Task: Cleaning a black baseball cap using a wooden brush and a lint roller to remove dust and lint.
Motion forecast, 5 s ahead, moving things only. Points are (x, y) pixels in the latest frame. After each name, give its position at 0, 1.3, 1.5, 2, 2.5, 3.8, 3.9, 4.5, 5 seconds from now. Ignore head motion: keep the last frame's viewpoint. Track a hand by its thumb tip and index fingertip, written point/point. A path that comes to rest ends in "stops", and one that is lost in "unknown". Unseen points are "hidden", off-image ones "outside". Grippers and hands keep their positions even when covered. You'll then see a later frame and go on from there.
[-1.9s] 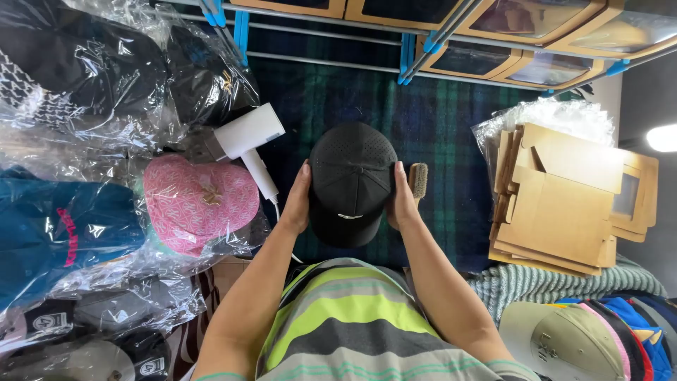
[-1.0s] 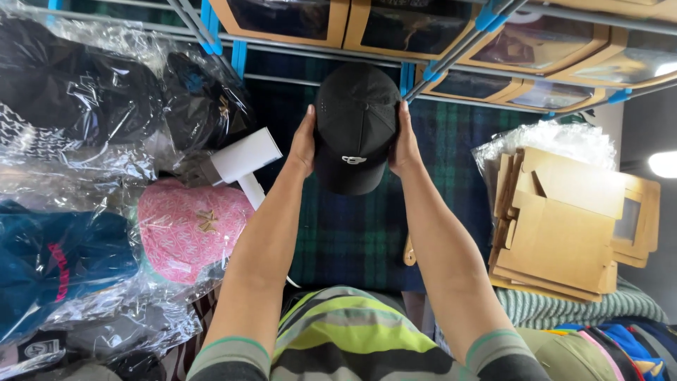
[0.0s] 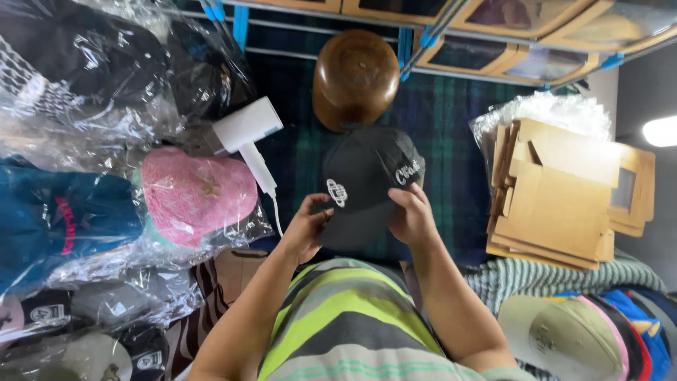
black baseball cap: (368, 186) (353, 188) (353, 188) (358, 181) (348, 197) (356, 180) (346, 194) (358, 182) (336, 189)
wooden brush: hidden (424, 180) (393, 181) (336, 193) (353, 161) (303, 212) (337, 170) (317, 198) (379, 158)
left hand: (331, 211)/(326, 198) (318, 212)/(317, 199) (323, 217)/(320, 200) (322, 217)/(319, 202) (330, 229)/(324, 215) (322, 227)/(318, 209) (326, 227)/(320, 212) (320, 227)/(315, 212) (309, 227)/(300, 214)
right hand: (387, 190)/(386, 173) (433, 213)/(441, 208) (414, 219)/(433, 185) (362, 211)/(365, 199) (366, 177)/(373, 166) (328, 219)/(329, 212) (354, 185)/(360, 180) (336, 209)/(337, 202) (375, 178)/(392, 177)

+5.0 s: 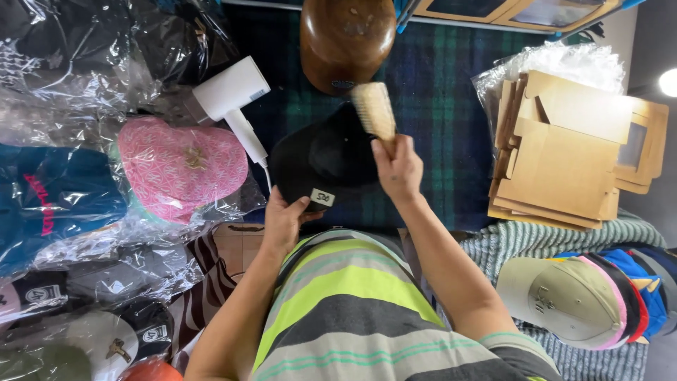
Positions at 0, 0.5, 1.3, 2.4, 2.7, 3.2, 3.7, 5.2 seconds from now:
black baseball cap: (332, 158) (337, 164) (336, 184) (354, 146) (347, 160) (338, 139) (346, 134) (340, 133)
wooden brush: (378, 119) (435, 117) (401, 219) (310, 177) (334, 136) (344, 150) (318, 182) (356, 163)
left hand: (306, 198)/(295, 185) (301, 205)/(291, 190) (291, 178)/(276, 181) (319, 200)/(321, 189) (318, 194)/(314, 179) (305, 172)/(298, 153) (286, 147)/(300, 142) (307, 163)/(313, 150)
right hand: (373, 144)/(391, 143) (397, 149)/(417, 149) (386, 217)/(399, 208) (328, 183)/(332, 180) (348, 156)/(355, 158) (360, 169)/(364, 164) (342, 188)/(339, 183) (368, 189)/(366, 172)

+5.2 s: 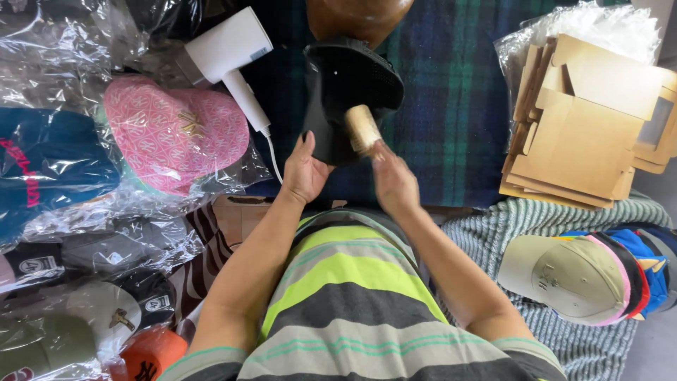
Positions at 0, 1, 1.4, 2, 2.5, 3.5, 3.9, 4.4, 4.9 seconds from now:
black baseball cap: (347, 97) (356, 91) (355, 88) (341, 95) (370, 109) (337, 106) (335, 108) (348, 97) (349, 101)
wooden brush: (364, 131) (337, 121) (345, 121) (357, 143) (337, 148) (382, 104) (374, 110) (344, 111) (348, 120)
left hand: (311, 130)/(317, 117) (313, 141)/(310, 124) (308, 140)/(305, 127) (298, 129)/(301, 116) (321, 158)/(319, 126) (296, 130)/(293, 124) (292, 131)/(293, 124) (298, 124)/(299, 118) (303, 127)/(304, 123)
right hand: (376, 160)/(375, 142) (352, 152)/(348, 139) (363, 155)/(362, 145) (369, 180)/(371, 159) (362, 167)/(362, 147) (392, 137)/(394, 115) (384, 145)/(383, 125) (361, 148)/(360, 130) (365, 145)/(362, 132)

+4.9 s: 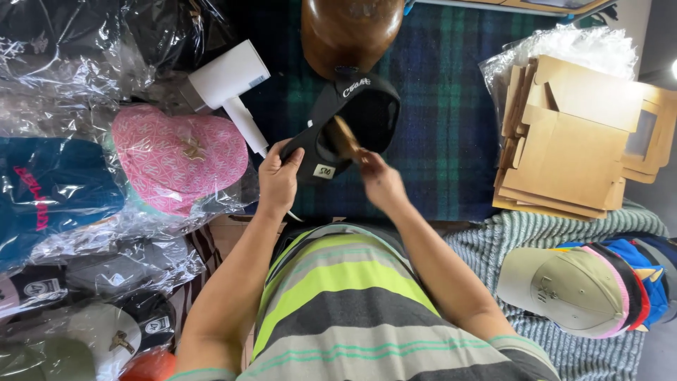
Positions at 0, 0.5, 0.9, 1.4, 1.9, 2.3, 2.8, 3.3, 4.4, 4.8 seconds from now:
black baseball cap: (346, 124) (335, 126) (337, 128) (323, 125) (352, 146) (347, 126) (345, 121) (333, 123) (352, 110) (356, 111)
wooden brush: (346, 141) (375, 133) (374, 133) (378, 146) (379, 65) (414, 52) (331, 154) (351, 159) (365, 110) (364, 117)
left hand: (303, 149)/(304, 145) (296, 147)/(296, 141) (297, 147)/(297, 141) (288, 134)/(284, 123) (332, 108)/(330, 87) (328, 138)/(320, 115) (313, 137)/(318, 135) (297, 136)/(306, 135) (356, 67)/(349, 59) (358, 66)/(352, 58)
right hand: (362, 164)/(359, 152) (385, 164)/(384, 146) (386, 162)/(383, 146) (388, 176)/(399, 164) (378, 112)/(392, 108) (387, 103)/(403, 101) (349, 183)/(344, 168) (363, 180)/(359, 166) (387, 132)/(382, 127) (380, 141)/(381, 133)

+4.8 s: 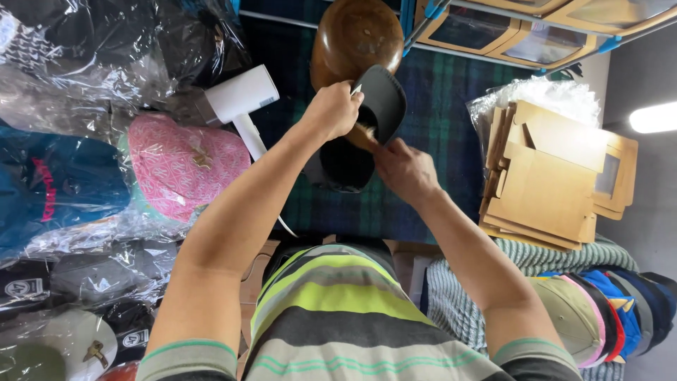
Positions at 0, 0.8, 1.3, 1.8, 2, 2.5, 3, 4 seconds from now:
black baseball cap: (357, 133) (359, 125) (350, 117) (353, 126) (347, 125) (352, 123) (354, 119) (360, 120)
wooden brush: (364, 139) (346, 176) (368, 145) (349, 151) (365, 157) (347, 154) (347, 167) (334, 189)
left hand: (361, 94)/(355, 88) (352, 95)/(349, 93) (319, 122)/(322, 140) (322, 131)/(323, 146) (318, 127)/(320, 144) (322, 129)/(319, 116) (327, 117)/(329, 110) (344, 94)/(342, 91)
right hand: (377, 161)/(378, 154) (367, 194)/(364, 189) (380, 177)/(378, 167) (365, 178)/(360, 173) (374, 181)/(373, 174) (366, 187)/(362, 176) (355, 184)/(359, 180) (357, 203)/(353, 191)

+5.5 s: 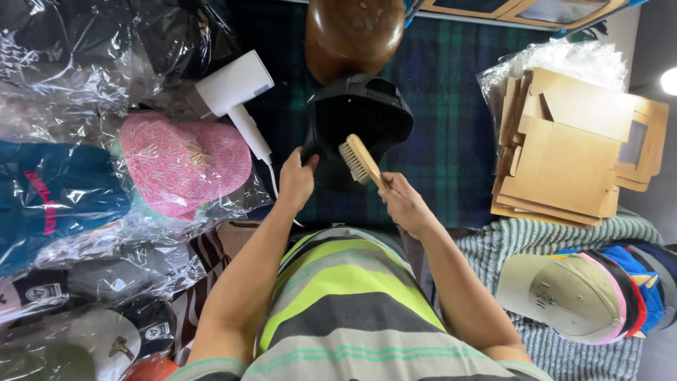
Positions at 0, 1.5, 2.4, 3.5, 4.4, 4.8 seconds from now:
black baseball cap: (355, 125) (359, 137) (358, 135) (349, 140) (358, 143) (342, 141)
wooden brush: (362, 162) (372, 135) (347, 151) (387, 146) (346, 159) (399, 131)
left hand: (317, 155)/(316, 152) (318, 162)/(319, 157) (321, 165)/(319, 161) (316, 152)/(315, 149) (329, 150)/(326, 142) (324, 128)/(319, 116)
right hand: (381, 190)/(379, 180) (379, 151)/(384, 146) (362, 169)/(368, 162) (395, 165)/(397, 155) (360, 182)/(360, 172) (412, 165)/(421, 159)

